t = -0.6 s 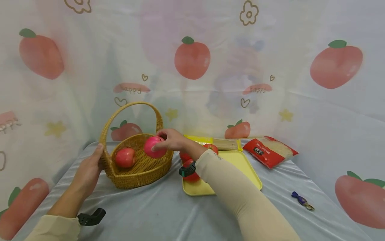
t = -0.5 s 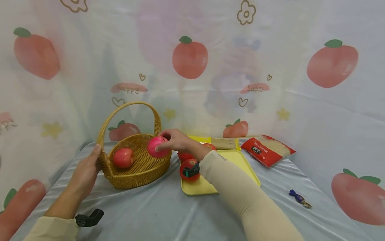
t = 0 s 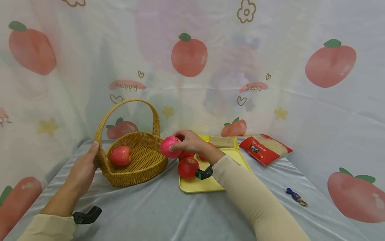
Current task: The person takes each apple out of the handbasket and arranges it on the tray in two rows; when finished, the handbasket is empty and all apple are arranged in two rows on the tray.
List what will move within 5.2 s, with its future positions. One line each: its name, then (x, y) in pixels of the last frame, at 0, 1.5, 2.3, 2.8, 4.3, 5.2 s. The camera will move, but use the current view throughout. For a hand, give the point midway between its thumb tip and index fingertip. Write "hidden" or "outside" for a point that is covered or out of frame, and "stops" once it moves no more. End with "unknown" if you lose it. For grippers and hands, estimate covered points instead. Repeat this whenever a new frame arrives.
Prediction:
bright pink apple: (171, 147) (206, 155) (209, 166) (208, 166) hidden (208, 165)
right hand: (170, 145) (206, 154) (207, 165) (206, 162) (163, 144) (135, 142)

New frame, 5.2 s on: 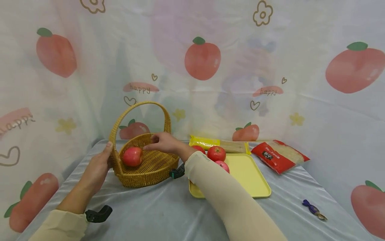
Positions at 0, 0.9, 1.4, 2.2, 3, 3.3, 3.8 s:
pinkish-red apple: (132, 157) (132, 157) (133, 156) (134, 154) (144, 146) (156, 145) (174, 148)
right hand: (146, 144) (136, 149) (133, 155) (134, 154) (143, 145) (155, 143) (173, 144)

